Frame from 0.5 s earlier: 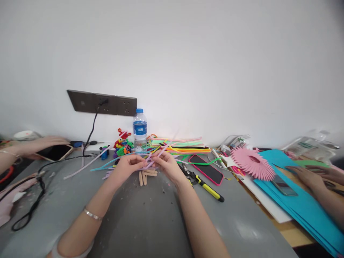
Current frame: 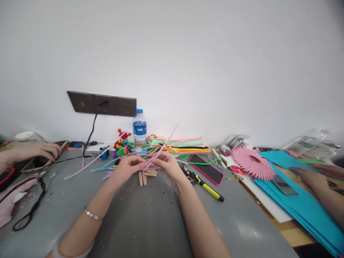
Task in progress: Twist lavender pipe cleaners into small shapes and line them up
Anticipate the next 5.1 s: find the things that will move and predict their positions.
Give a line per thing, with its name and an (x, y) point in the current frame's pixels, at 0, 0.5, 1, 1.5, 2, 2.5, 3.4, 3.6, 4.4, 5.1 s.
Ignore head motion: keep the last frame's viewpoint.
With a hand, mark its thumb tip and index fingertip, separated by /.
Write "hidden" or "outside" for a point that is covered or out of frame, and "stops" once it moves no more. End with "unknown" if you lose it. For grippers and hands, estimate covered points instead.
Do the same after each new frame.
lavender pipe cleaner: (159, 151) (159, 154) (157, 156) (158, 156) (155, 158) stops
left hand: (149, 164)/(148, 167) (149, 163)/(148, 161) (148, 161)/(146, 160) (147, 160)/(145, 160) (144, 156)/(142, 154) (147, 158)/(146, 155) (148, 159)/(148, 158) (146, 156)/(144, 158) (146, 157)/(146, 157) (148, 159)/(146, 159)
right hand: (152, 160)/(151, 157) (154, 157)/(154, 157) (155, 156)/(156, 156) (155, 156)/(156, 156) (151, 158)/(152, 160) (149, 159)/(151, 161) (148, 159)/(147, 161) (149, 158)/(150, 162) (148, 161)/(151, 164) (148, 161)/(151, 164)

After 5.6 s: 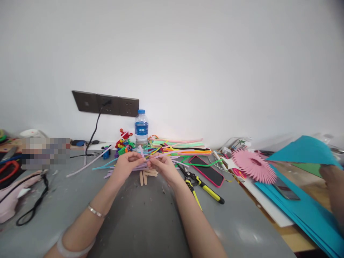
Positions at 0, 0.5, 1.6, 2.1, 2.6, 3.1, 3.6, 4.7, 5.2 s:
left hand: (147, 160)/(142, 159) (150, 172)/(146, 173) (150, 168)/(150, 172) (145, 169)/(148, 171) (145, 161)/(143, 161) (142, 153)/(140, 152) (146, 157)/(145, 158) (147, 157)/(148, 159) (151, 164)/(150, 170)
right hand: (151, 159)/(150, 160) (151, 165)/(152, 163) (153, 159)/(157, 159) (152, 161)/(153, 162) (153, 159)/(154, 160) (151, 156)/(153, 158) (148, 159)/(150, 160) (148, 162)/(145, 161) (152, 164)/(151, 164)

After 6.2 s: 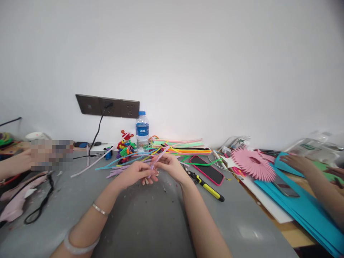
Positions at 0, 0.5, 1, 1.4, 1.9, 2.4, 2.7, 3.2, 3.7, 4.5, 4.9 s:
lavender pipe cleaner: (154, 164) (154, 159) (154, 158) (150, 153) (148, 154) (148, 157) (150, 156) (151, 157) (152, 156) (147, 153) (144, 151)
left hand: (157, 172)/(158, 177) (155, 163)/(153, 164) (154, 163)/(151, 161) (151, 159)/(150, 161) (150, 161)/(149, 160) (147, 158)/(149, 159) (146, 160)/(150, 159) (145, 162)/(153, 160) (148, 160)/(150, 158) (147, 155)/(146, 155) (146, 155)/(145, 154)
right hand: (154, 164)/(153, 161) (154, 160)/(155, 158) (155, 156)/(157, 157) (152, 160)/(153, 160) (154, 158)/(157, 159) (155, 158)/(160, 160) (155, 157)/(157, 158) (152, 160)/(153, 157) (156, 154)/(157, 156) (151, 158)/(153, 160) (151, 159)/(154, 161)

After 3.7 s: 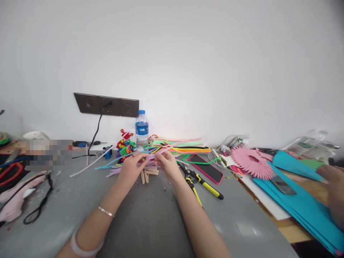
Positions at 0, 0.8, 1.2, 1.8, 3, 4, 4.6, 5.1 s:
lavender pipe cleaner: (152, 156) (147, 152) (144, 150) (151, 156) (153, 155) (155, 155) (152, 156) (149, 155)
left hand: (148, 159)/(150, 157) (147, 155)/(146, 155) (146, 154)/(145, 153) (148, 160)/(147, 157) (149, 159)/(149, 155) (150, 162)/(151, 165) (151, 156)/(149, 155) (149, 154)/(147, 155)
right hand: (156, 153)/(157, 155) (151, 157)/(153, 159) (151, 158)/(154, 160) (151, 160)/(152, 161) (156, 154)/(157, 155) (154, 157)/(157, 154) (153, 157)/(154, 158) (152, 158)/(150, 158)

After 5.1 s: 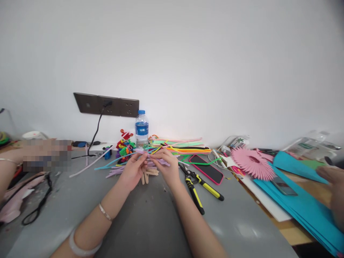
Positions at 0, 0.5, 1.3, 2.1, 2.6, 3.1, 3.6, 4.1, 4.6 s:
lavender pipe cleaner: (149, 156) (150, 158) (153, 165) (152, 177) (152, 169) (151, 162) (150, 160) (150, 162) (150, 157)
left hand: (149, 155)/(147, 155) (150, 156)/(147, 160) (156, 173)/(157, 172) (156, 188)/(155, 190) (155, 176)/(154, 183) (151, 165)/(151, 173) (151, 163)/(152, 168) (152, 164)/(154, 169) (149, 160)/(147, 170)
right hand: (151, 159)/(149, 158) (152, 159)/(152, 161) (156, 166)/(158, 167) (151, 177)/(150, 169) (155, 162)/(155, 161) (156, 155)/(158, 156) (155, 156)/(152, 157) (153, 159)/(153, 162) (154, 155)/(153, 155)

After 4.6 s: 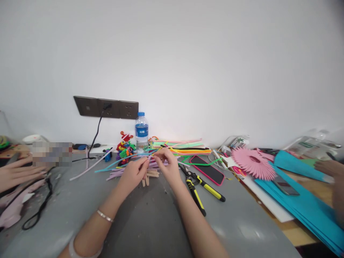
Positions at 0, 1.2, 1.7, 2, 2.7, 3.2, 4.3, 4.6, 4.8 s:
lavender pipe cleaner: (150, 158) (149, 160) (149, 161) (148, 160) (149, 160) (146, 157) (137, 154) (139, 155) (140, 156)
lavender pipe cleaner: hidden hidden hidden hidden hidden hidden (150, 164) (151, 162) (155, 154)
left hand: (150, 162)/(147, 172) (148, 163)/(148, 166) (149, 163)/(150, 167) (150, 162)/(149, 165) (150, 163)/(150, 170) (146, 159)/(145, 160) (138, 151)/(139, 149) (140, 153)/(141, 149) (141, 154)/(142, 149)
right hand: (154, 157)/(153, 157) (151, 161)/(151, 162) (151, 160)/(150, 161) (150, 160)/(150, 162) (151, 159)/(151, 164) (151, 159)/(153, 160) (155, 162)/(151, 162) (157, 162)/(154, 162) (161, 156)/(157, 156)

